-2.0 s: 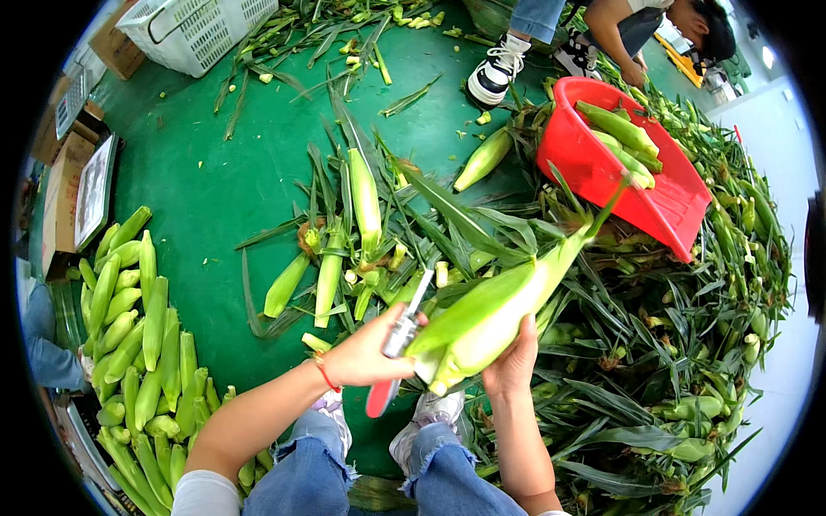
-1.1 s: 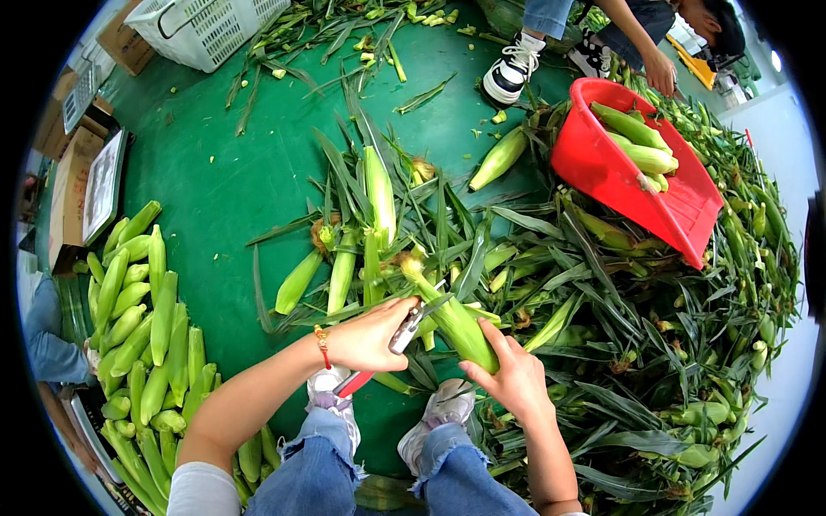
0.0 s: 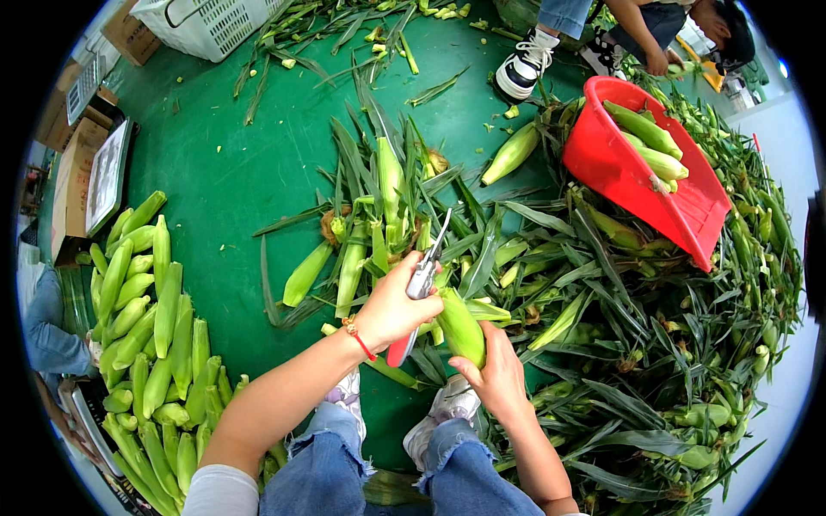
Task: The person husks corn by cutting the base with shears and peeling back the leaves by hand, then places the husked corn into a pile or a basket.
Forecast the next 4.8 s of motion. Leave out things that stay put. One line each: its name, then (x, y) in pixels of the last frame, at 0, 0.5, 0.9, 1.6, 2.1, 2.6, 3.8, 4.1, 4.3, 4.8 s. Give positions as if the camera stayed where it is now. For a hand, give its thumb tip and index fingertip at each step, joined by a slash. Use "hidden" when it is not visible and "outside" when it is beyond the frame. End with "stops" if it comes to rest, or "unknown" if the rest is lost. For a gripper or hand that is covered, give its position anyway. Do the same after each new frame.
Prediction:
red-handled pruning shears: (421, 281) (432, 279) (362, 327) (202, 338) (456, 346) (389, 294) (468, 318) (435, 320) (421, 329) (447, 328)
green ear of corn: (461, 328) (472, 323) (412, 306) (179, 291) (204, 181) (262, 65) stops
green ear of corn: hidden hidden hidden hidden (526, 325) (574, 313) (498, 344) (496, 333) (495, 340) (499, 360)
left hand: (444, 301)/(441, 273) (454, 304)/(454, 265) (382, 350)/(363, 307) (190, 319)/(189, 308) (477, 379)/(467, 335) (407, 315)/(395, 282) (461, 342)/(466, 294) (430, 349)/(444, 300) (411, 350)/(425, 318) (449, 353)/(461, 303)
right hand: (455, 364)/(485, 322) (441, 376)/(442, 318) (471, 356)/(429, 325) (553, 341)/(566, 317) (574, 297)/(535, 279) (611, 321)/(593, 281) (510, 325)/(502, 317) (488, 352)/(507, 322) (490, 360)/(504, 325) (506, 328)/(467, 339)

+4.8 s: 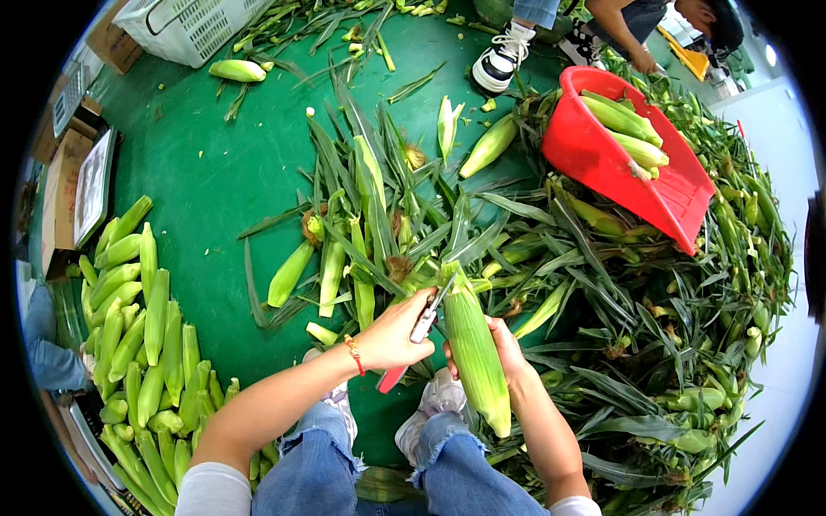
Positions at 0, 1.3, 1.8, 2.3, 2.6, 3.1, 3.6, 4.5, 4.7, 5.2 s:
red-handled pruning shears: (423, 322) (391, 276) (421, 311) (419, 291) (305, 209) (101, 221) (77, 267) (91, 237) (95, 287) (117, 280)
green ear of corn: (237, 71) (237, 71) (237, 71) (237, 71) (237, 71) (237, 71) (237, 71) (154, 150) (117, 223) hidden
green ear of corn: (476, 351) (433, 329) (479, 358) (474, 331) (358, 176) (91, 202) (82, 189) (84, 213) (92, 258) hidden
left hand: (427, 347)/(437, 297) (413, 296)/(410, 268) (440, 341)/(442, 291) (452, 338)/(431, 285) (323, 232)/(324, 198) (109, 209)/(100, 223) (80, 252)/(75, 260) (95, 214)/(86, 224) (92, 267)/(95, 271) (124, 303)/(110, 273)
right hand: (483, 319)/(445, 332) (409, 357)/(449, 312) (471, 389)/(423, 319) (533, 288)/(487, 285) (409, 137)/(383, 145) (347, 149)/(359, 141) (285, 63)/(292, 48) (161, 169)/(176, 146) (126, 247)/(130, 219) (193, 283)/(196, 265)

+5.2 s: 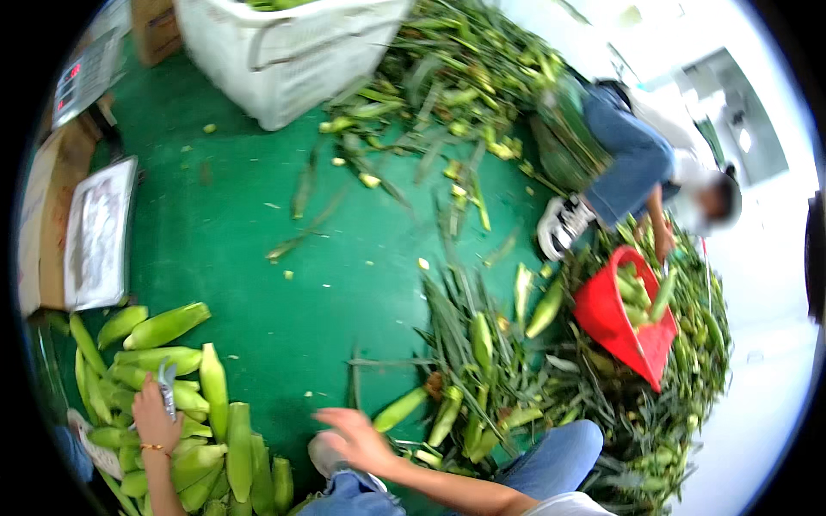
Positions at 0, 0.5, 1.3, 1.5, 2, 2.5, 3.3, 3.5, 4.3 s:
red-handled pruning shears: (168, 391) (155, 375) outside outside (440, 471) (536, 435) (521, 488) (494, 481) (530, 456)
green ear of corn: hidden hidden hidden hidden (657, 481) (654, 486) (599, 431) (581, 434) (522, 417)
heap of loose corn husks: (471, 374) (464, 347) (468, 294) stops
left hand: (180, 420)/(155, 381) (162, 403)/(143, 360) outside outside (457, 462)/(448, 450) (548, 431)/(541, 417) (540, 473)/(533, 457) (511, 470)/(500, 456) (550, 465)/(536, 441)
right hand: (332, 440)/(329, 420) (484, 376)/(469, 373) outside outside (640, 499)/(651, 485) (628, 497)/(631, 493) (577, 414)/(574, 413) (546, 425)/(559, 406) (541, 485)/(552, 452)

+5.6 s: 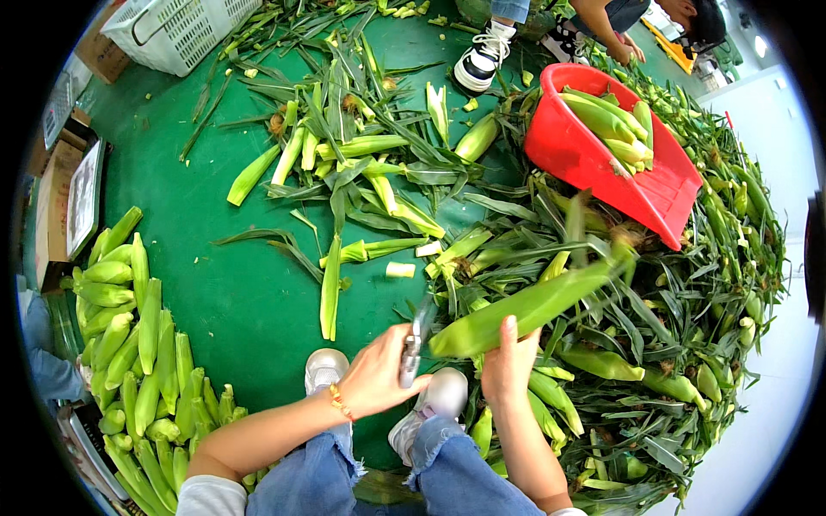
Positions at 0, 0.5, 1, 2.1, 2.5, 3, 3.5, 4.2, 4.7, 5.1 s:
red-handled pruning shears: (412, 351) (392, 353) (383, 351) (381, 300) (360, 302) (350, 353) (415, 375) (318, 377) (243, 372) (185, 383)
green ear of corn: (523, 311) (471, 330) (475, 313) (434, 331) (425, 338) (470, 330) (507, 319) (357, 367) (272, 360) hidden
green ear of corn: hidden hidden hidden (505, 340) (505, 340) (505, 340) (505, 340) (505, 340) (505, 340) (487, 315)
left hand: (430, 380)/(415, 342) (410, 369)/(413, 338) (374, 374)/(377, 326) (398, 301)/(400, 278) (373, 310)/(383, 276) (354, 323)/(372, 324) (429, 384)/(433, 361) (332, 402)/(316, 365) (252, 405)/(239, 377) (202, 408)/(177, 370)
right hand: (506, 318)/(522, 302) (499, 326)/(469, 308) (464, 341)/(490, 310) (424, 348)/(433, 316) (456, 339)/(405, 311) (490, 301)/(462, 294) (518, 308)/(524, 298) (407, 302)/(400, 323) (556, 328)/(551, 330) (478, 323)/(483, 298)

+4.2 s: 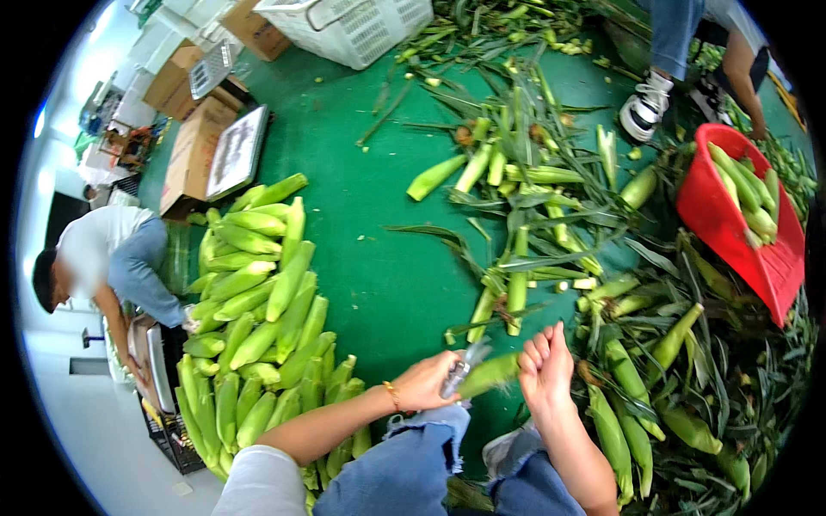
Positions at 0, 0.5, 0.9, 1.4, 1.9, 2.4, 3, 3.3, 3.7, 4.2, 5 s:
red-handled pruning shears: (458, 372) (386, 347) (320, 339) (552, 356) (550, 398) (539, 372) (540, 390) (570, 368) (556, 352) (536, 311) (569, 307)
green ear of corn: (490, 374) (418, 344) hidden hidden hidden hidden hidden hidden hidden hidden hidden
green ear of corn: (627, 374) (627, 374) (634, 349) (647, 324) (652, 350) (647, 351) (658, 338) (641, 343) (614, 348) (613, 349) (631, 320)
left hand: (462, 398)/(461, 360) (381, 378)/(380, 350) (327, 366)/(317, 325) (556, 379)/(559, 337) (566, 398)/(572, 385) (547, 381)/(555, 361) (543, 408)/(552, 385) (558, 395)/(585, 338) (541, 373)/(570, 328) (548, 331)/(544, 306) (589, 325)/(587, 293)
right hand: (565, 324)/(555, 341) (671, 384)/(666, 385) (613, 361)/(621, 339) (638, 328)/(641, 317) (661, 352)/(667, 347) (665, 360)/(652, 342) (628, 351)/(639, 341) (615, 364)/(630, 343) (592, 365)/(597, 354) (590, 363)/(599, 337) (590, 338)/(605, 316)

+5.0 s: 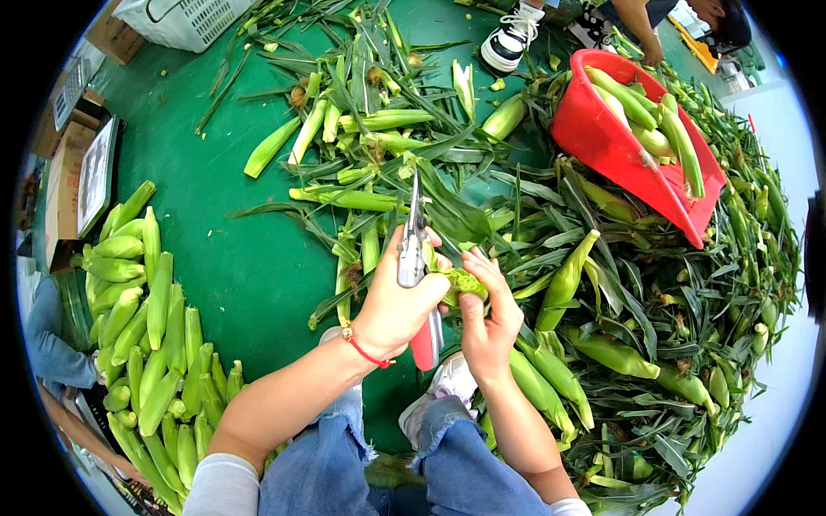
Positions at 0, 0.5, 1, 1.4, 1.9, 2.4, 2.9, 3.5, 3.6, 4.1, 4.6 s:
red-handled pruning shears: (414, 264) (385, 253) (383, 265) (426, 294) (376, 246) (407, 287) (383, 266) (441, 305) (442, 304) (411, 282) (420, 304)
green ear of corn: (460, 286) (445, 298) (451, 289) (465, 281) (511, 294) (468, 299) (450, 293) (462, 323) (456, 324) (444, 329) (480, 360)
left hand: (445, 280)/(434, 244) (406, 284)/(412, 236) (403, 294)/(405, 247) (443, 321)/(427, 268) (386, 269)/(375, 231) (434, 307)/(427, 262) (392, 306)/(403, 265) (458, 339)/(450, 282) (454, 335)/(449, 281) (437, 312)/(439, 271) (425, 353)/(446, 304)
right hand: (453, 294)/(465, 265) (503, 267)/(472, 248) (481, 273)/(475, 254) (525, 246)/(503, 235) (584, 275)/(564, 257) (502, 286)/(484, 274) (512, 263)/(483, 261) (451, 305)/(462, 293) (447, 302)/(459, 289) (452, 287)/(450, 285) (540, 314)/(493, 322)

